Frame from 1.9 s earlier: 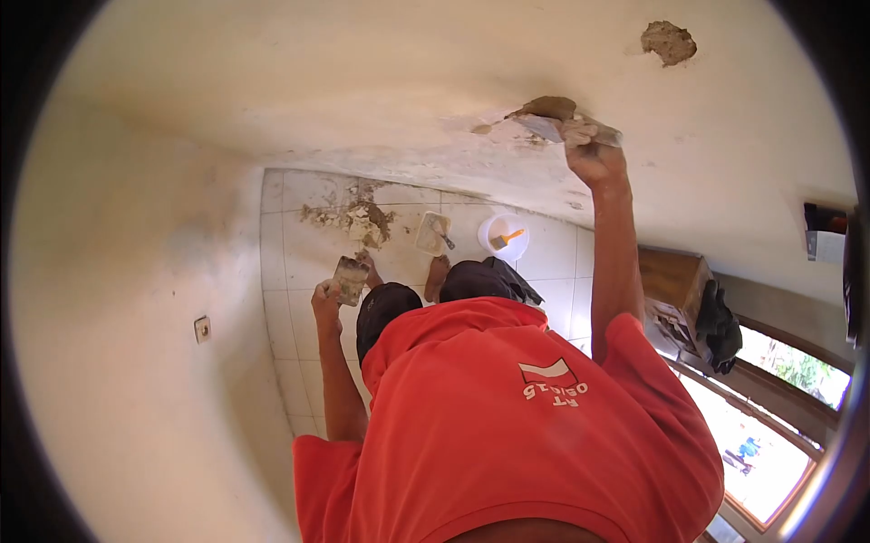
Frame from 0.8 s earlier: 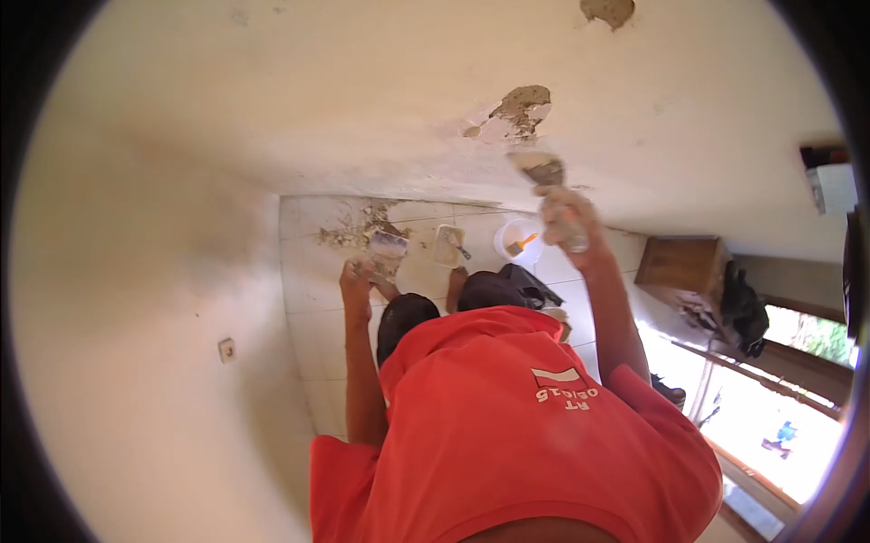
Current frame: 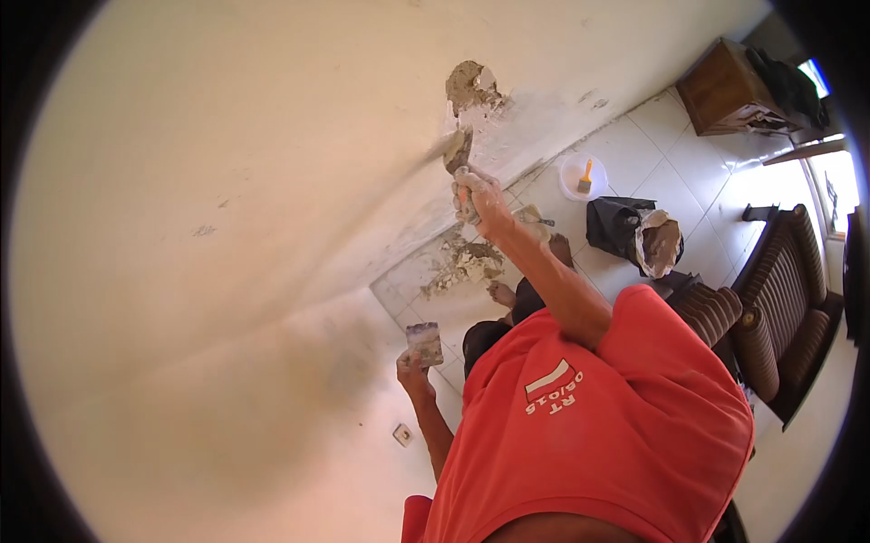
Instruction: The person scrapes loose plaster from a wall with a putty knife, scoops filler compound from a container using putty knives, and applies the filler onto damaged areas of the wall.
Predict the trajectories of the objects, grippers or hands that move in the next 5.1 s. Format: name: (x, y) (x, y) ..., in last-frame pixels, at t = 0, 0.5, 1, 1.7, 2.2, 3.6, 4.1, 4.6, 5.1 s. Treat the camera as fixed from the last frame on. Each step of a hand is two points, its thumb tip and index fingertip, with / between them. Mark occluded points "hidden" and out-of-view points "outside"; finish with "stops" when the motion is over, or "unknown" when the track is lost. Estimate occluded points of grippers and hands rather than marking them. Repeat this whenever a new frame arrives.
wide putty knife with plaster-covered handle: (461, 170) (472, 193) (505, 172) (523, 170) (516, 145) (547, 85) (515, 149) (528, 119) (526, 107)
flat rectangular metal scraper blade: (424, 345) (427, 339) (451, 341) (471, 320) (493, 324) (497, 309) (491, 318) (497, 320) (493, 302)
left hand: (417, 353)/(412, 349) (418, 347)/(413, 344) (444, 350)/(438, 347) (462, 330)/(457, 329) (490, 334)/(484, 335) (495, 318)/(489, 319) (487, 330)/(483, 330) (493, 331)/(489, 332) (490, 315)/(485, 314)
right hand: (459, 176)/(459, 177) (478, 201)/(471, 199) (508, 176)/(501, 176) (531, 182)/(534, 182) (526, 149)/(526, 154) (559, 81)/(561, 82) (527, 150)/(528, 146) (539, 121)/(540, 120) (546, 108)/(545, 108)

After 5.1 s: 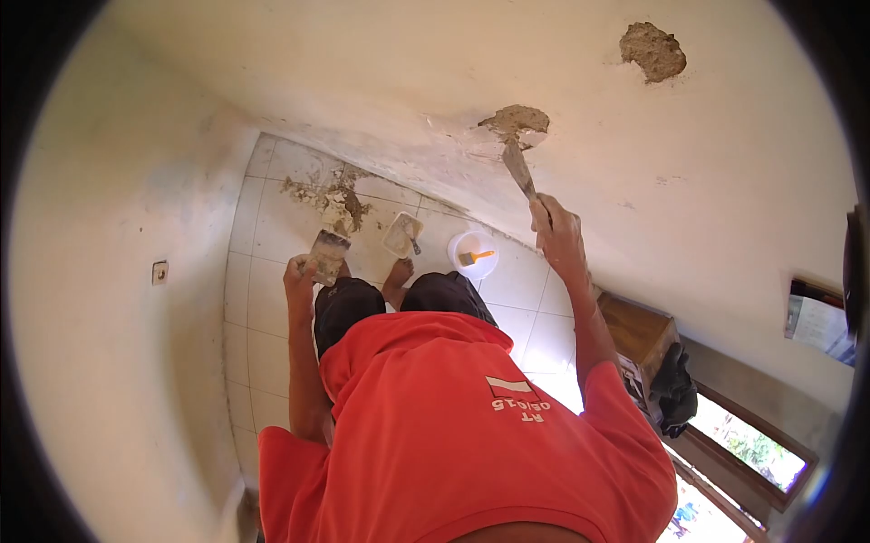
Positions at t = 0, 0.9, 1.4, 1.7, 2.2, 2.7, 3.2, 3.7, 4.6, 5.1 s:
wide putty knife with plaster-covered handle: (527, 187) (597, 226) (460, 252) (423, 238) (422, 195) (403, 206) (520, 198) (549, 178) (547, 183) (549, 208)
flat rectangular metal scraper blade: (326, 257) (343, 250) (378, 224) (348, 216) (316, 203) (341, 157) (326, 178) (333, 214) (343, 226) (345, 231)
left hand: (314, 262)/(311, 257) (326, 249)/(324, 241) (356, 210)/(360, 201) (328, 201)/(331, 187) (288, 196)/(290, 186) (295, 189)/(289, 178) (316, 185)/(316, 179) (320, 222)/(314, 220) (330, 230)/(325, 228) (332, 236)/(326, 233)
right hand: (537, 206)/(535, 204) (597, 243)/(593, 237) (492, 255)/(474, 264) (446, 233)/(437, 250) (439, 209)/(432, 226) (421, 249)/(414, 209) (523, 228)/(530, 208) (559, 199)/(562, 187) (554, 203)/(557, 192) (557, 225)/(559, 215)

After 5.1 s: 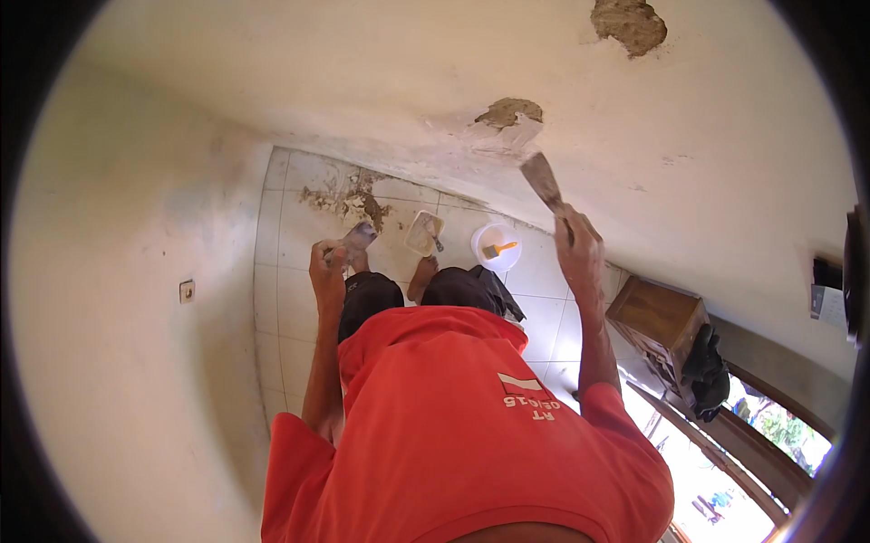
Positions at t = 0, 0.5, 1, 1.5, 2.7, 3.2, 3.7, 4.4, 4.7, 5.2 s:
wide putty knife with plaster-covered handle: (555, 201) (575, 205) (480, 229) (522, 200) (588, 164) (546, 154) (611, 214) (525, 202) (491, 242) (539, 205)
flat rectangular metal scraper blade: (355, 242) (381, 225) (399, 220) (391, 199) (370, 223) (362, 233) (377, 230) (418, 216) (421, 196) (395, 218)
left hand: (342, 248)/(336, 245) (359, 223)/(356, 218) (376, 199)/(377, 188) (363, 205)/(362, 194) (352, 236)/(347, 230) (345, 244)/(341, 240) (350, 232)/(345, 226) (381, 208)/(382, 200) (397, 203)/(388, 197) (377, 227)/(369, 222)
right hand: (565, 218)/(566, 207) (578, 228)/(577, 214) (499, 232)/(489, 239) (533, 214)/(524, 218) (603, 183)/(606, 171) (559, 177)/(562, 164) (620, 231)/(623, 222) (537, 218)/(531, 212) (516, 270)/(503, 243) (543, 235)/(548, 211)

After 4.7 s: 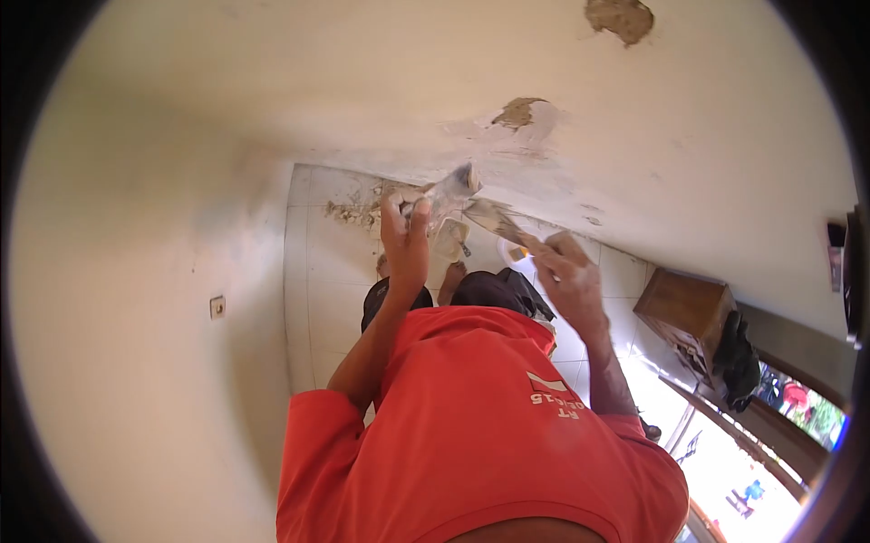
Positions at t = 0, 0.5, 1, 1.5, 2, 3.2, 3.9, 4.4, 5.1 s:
wide putty knife with plaster-covered handle: (517, 235) (559, 198) (555, 183) (539, 204) (565, 181) (560, 210) (544, 223) (465, 195) (384, 166)
flat rectangular metal scraper blade: (447, 195) (423, 219) (398, 244) (398, 248) (409, 249) (446, 202) (399, 212) (300, 223) (283, 226)
left hand: (425, 203)/(416, 198) (406, 229)/(398, 224) (382, 252)/(376, 252) (381, 253)/(375, 252) (395, 252)/(389, 250) (411, 199)/(408, 195) (389, 223)/(383, 217) (287, 220)/(284, 218) (271, 222)/(268, 218)
right hand: (542, 260)/(528, 234) (566, 227)/(568, 203) (564, 198)/(565, 186) (546, 222)/(545, 206) (572, 207)/(574, 187) (567, 237)/(558, 230) (535, 249)/(564, 225) (451, 205)/(458, 196) (375, 164)/(378, 162)

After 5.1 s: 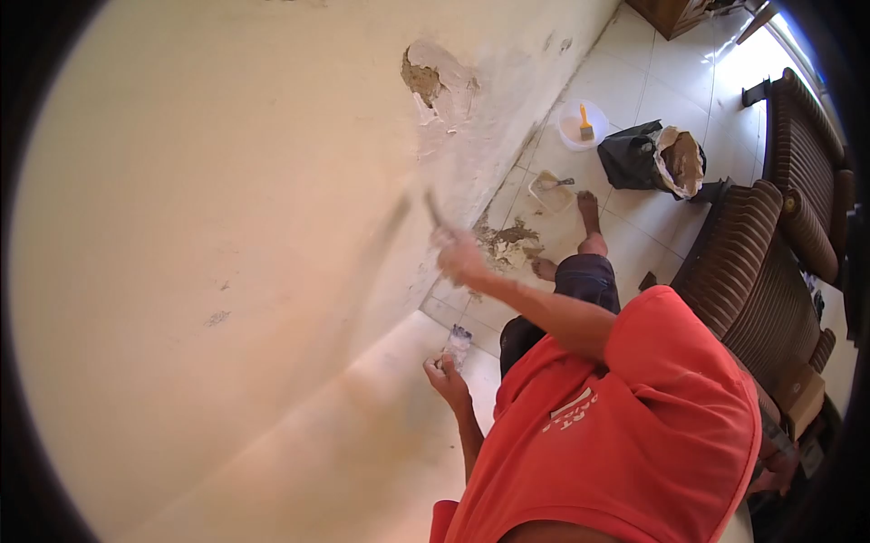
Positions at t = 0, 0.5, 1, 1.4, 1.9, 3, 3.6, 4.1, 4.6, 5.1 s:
wide putty knife with plaster-covered handle: (440, 227) (441, 186) (441, 199) (411, 237) (416, 243) (430, 220) (415, 251) (479, 267) (543, 227) (550, 210)
flat rectangular metal scraper blade: (457, 346) (458, 353) (464, 352) (467, 352) (473, 343) (467, 344) (473, 345) (467, 317) (508, 269) (519, 248)
left hand: (446, 356)/(442, 356) (448, 358)/(444, 360) (454, 356)/(451, 356) (456, 359)/(452, 359) (461, 350)/(457, 351) (458, 354)/(454, 354) (462, 353)/(457, 352) (452, 323)/(452, 319) (490, 276)/(481, 268) (502, 260)/(492, 257)
right hand: (434, 235)/(434, 232) (437, 189)/(431, 198) (436, 203)/(436, 188) (403, 244)/(404, 232) (408, 241)/(406, 221) (418, 212)/(412, 184) (412, 252)/(404, 248) (503, 280)/(488, 271) (579, 224)/(550, 215) (584, 214)/(562, 200)

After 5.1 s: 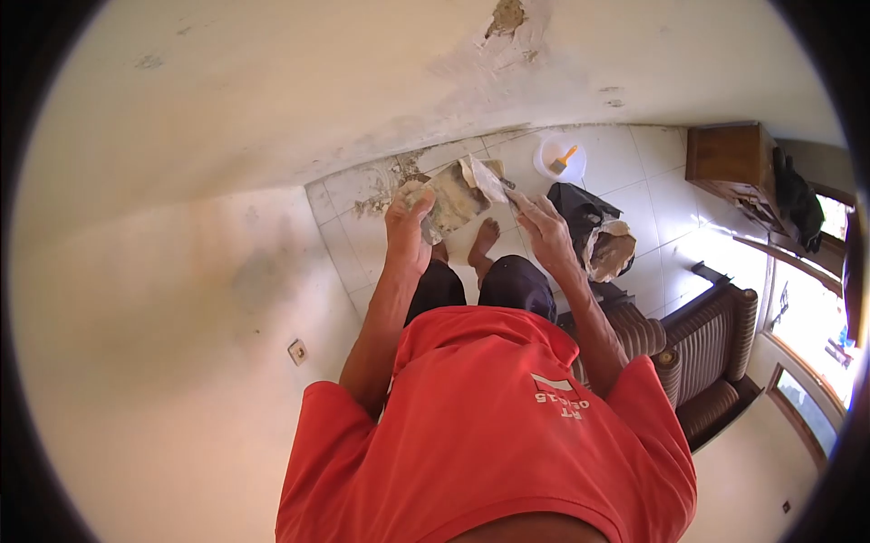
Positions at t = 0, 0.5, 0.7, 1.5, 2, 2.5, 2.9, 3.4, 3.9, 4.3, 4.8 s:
wide putty knife with plaster-covered handle: (500, 191) (528, 223) (520, 223) (512, 179) (525, 185) (523, 183) (532, 189) (525, 192) (532, 196) (524, 196) (537, 201)
flat rectangular metal scraper blade: (451, 198) (409, 186) (408, 197) (460, 177) (469, 170) (468, 175) (469, 173) (468, 174) (462, 167) (480, 181) (467, 173)
left hand: (429, 196)/(422, 186) (395, 185)/(390, 176) (393, 193)/(393, 188) (452, 174)/(455, 172) (460, 166)/(456, 161) (461, 170)/(459, 165) (459, 169)/(458, 166) (459, 167)/(462, 170) (451, 165)/(452, 162) (473, 176)/(472, 178) (459, 170)/(460, 171)
right hand: (524, 218)/(516, 193) (535, 233)/(528, 238) (522, 231)/(519, 238) (509, 187)/(518, 182) (516, 186)/(518, 187) (516, 188)/(515, 186) (518, 192)/(521, 187) (512, 189)/(516, 184) (517, 200)/(523, 196) (509, 196)/(515, 193) (528, 199)/(532, 194)

